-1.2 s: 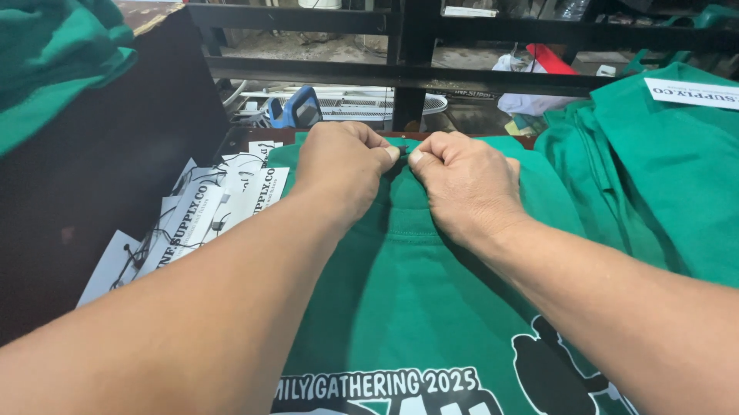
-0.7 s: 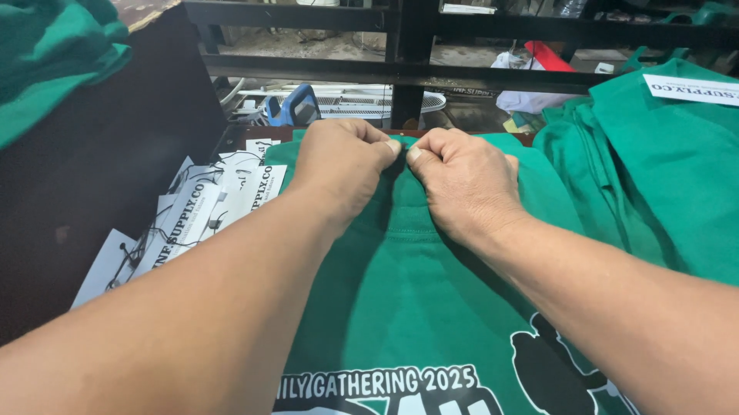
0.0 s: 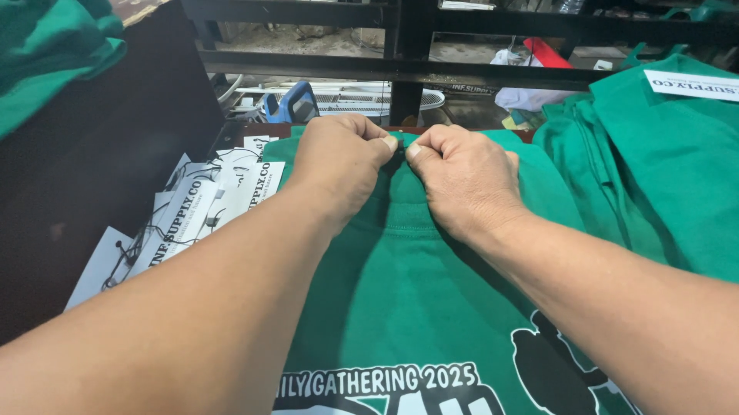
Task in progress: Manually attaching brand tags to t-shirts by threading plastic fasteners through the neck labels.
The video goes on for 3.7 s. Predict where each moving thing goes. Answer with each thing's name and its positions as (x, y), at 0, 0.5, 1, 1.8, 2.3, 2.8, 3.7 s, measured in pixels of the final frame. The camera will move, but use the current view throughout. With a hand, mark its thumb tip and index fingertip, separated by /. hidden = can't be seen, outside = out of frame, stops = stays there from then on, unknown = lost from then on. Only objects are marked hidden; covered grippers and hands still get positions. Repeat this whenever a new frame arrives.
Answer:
left hand: (381, 154)/(394, 154) (377, 153)/(382, 152) (382, 151)/(387, 150) (378, 144)/(386, 154) (375, 143)/(383, 157) (377, 142)/(387, 154) (369, 141)/(385, 143)
right hand: (411, 151)/(406, 162) (411, 150)/(405, 157) (408, 153)/(403, 160) (409, 146)/(400, 148) (405, 149)/(400, 151) (411, 139)/(406, 149) (415, 134)/(406, 135)

